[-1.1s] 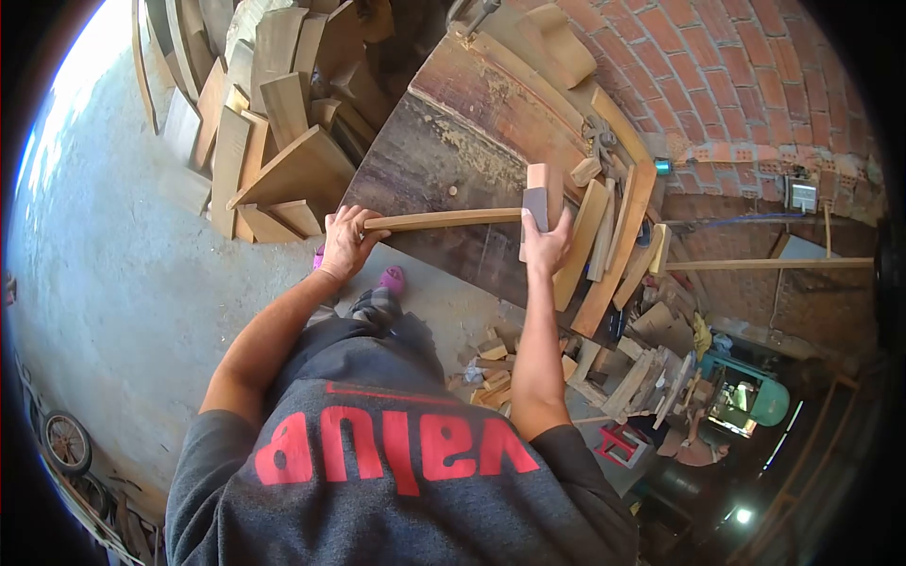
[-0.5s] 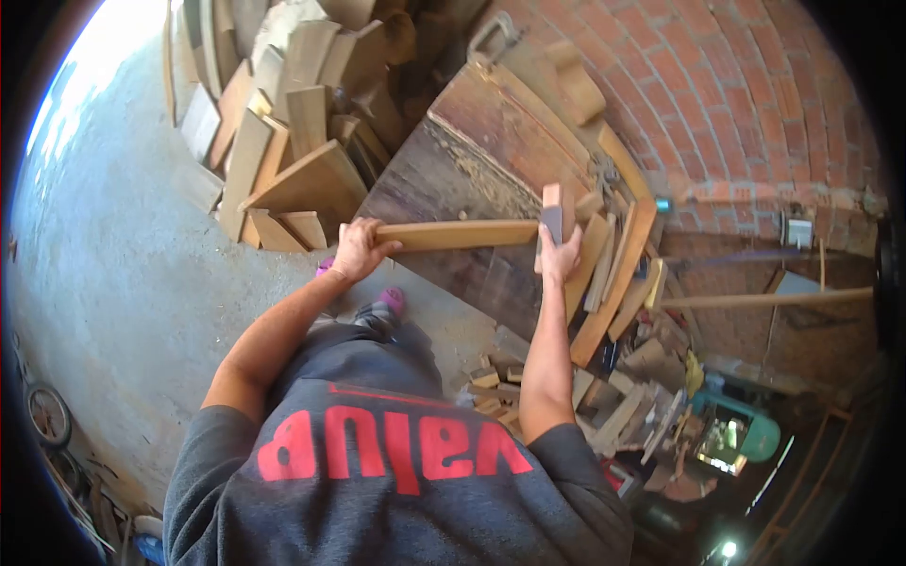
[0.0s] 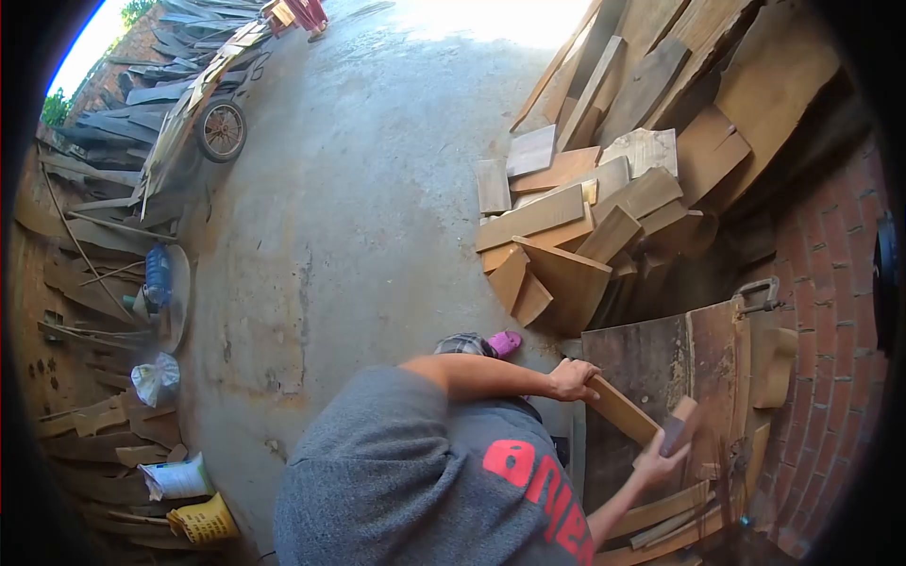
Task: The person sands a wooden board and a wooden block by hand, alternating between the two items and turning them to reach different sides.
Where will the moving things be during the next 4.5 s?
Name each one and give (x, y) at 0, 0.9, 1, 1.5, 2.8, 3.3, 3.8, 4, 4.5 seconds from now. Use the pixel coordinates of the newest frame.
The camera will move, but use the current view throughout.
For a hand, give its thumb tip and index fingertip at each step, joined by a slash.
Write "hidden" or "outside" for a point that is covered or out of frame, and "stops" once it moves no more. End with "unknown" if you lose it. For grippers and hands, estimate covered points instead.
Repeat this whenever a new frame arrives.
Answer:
light wooden board: (623, 410) (602, 426) (607, 425) (605, 425) (611, 421) (604, 417) (608, 419) (600, 415) (608, 408)
wooden block with sandpaper: (674, 434) (642, 457) (633, 449) (667, 439) (614, 416) (593, 413) (576, 408) (685, 437) (649, 468)
left hand: (594, 398)/(593, 380) (573, 393)/(560, 402) (576, 393)/(561, 404) (575, 395)/(563, 405) (562, 388)/(557, 398) (550, 388)/(548, 391) (555, 407)/(556, 407) (556, 394)/(543, 403) (573, 378)/(562, 410)
right hand: (662, 431)/(688, 441) (631, 453)/(654, 466) (618, 444)/(645, 456) (650, 433)/(670, 449) (591, 426)/(628, 430) (569, 422)/(614, 421) (561, 417)/(607, 417) (675, 436)/(696, 453) (635, 463)/(656, 482)

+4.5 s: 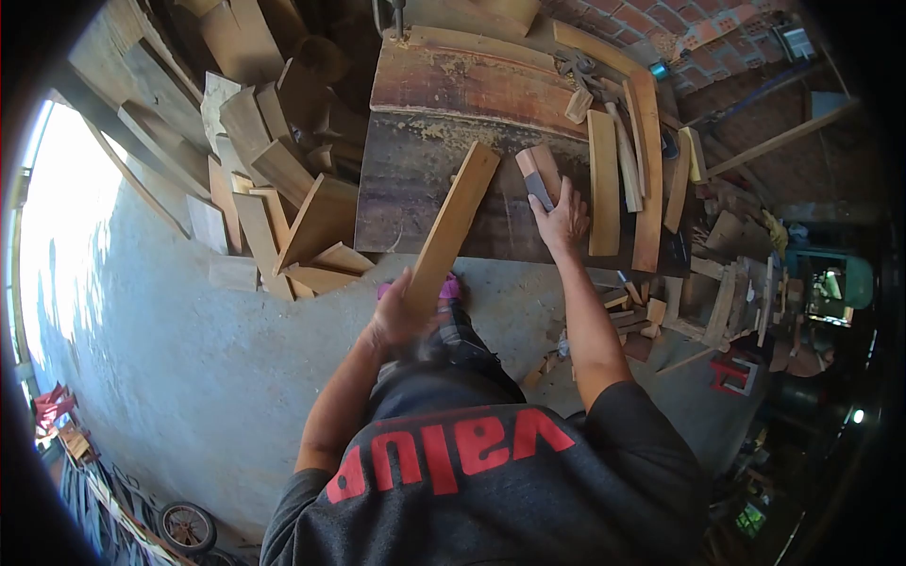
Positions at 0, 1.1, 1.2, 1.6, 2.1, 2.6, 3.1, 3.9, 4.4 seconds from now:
light wooden board: (450, 229) (445, 233) (445, 228) (449, 233) (482, 205) (483, 195) (484, 198) (479, 191) (458, 200)
wooden block with sandpaper: (544, 184) (454, 156) (457, 143) (462, 141) (534, 186) (524, 194) (483, 130) (491, 92) (537, 176)
left hand: (404, 269)/(439, 284) (409, 277)/(441, 276) (410, 275)/(443, 275) (437, 280)/(443, 289) (473, 261)/(497, 269) (473, 228)/(497, 250) (471, 231)/(494, 247) (466, 232)/(489, 253) (477, 260)/(443, 262)
right hand: (532, 200)/(565, 178) (445, 174)/(473, 137) (449, 160)/(472, 120) (455, 157)/(479, 118) (529, 191)/(546, 166) (516, 200)/(540, 178) (473, 148)/(507, 114) (486, 105)/(510, 79) (525, 190)/(558, 165)

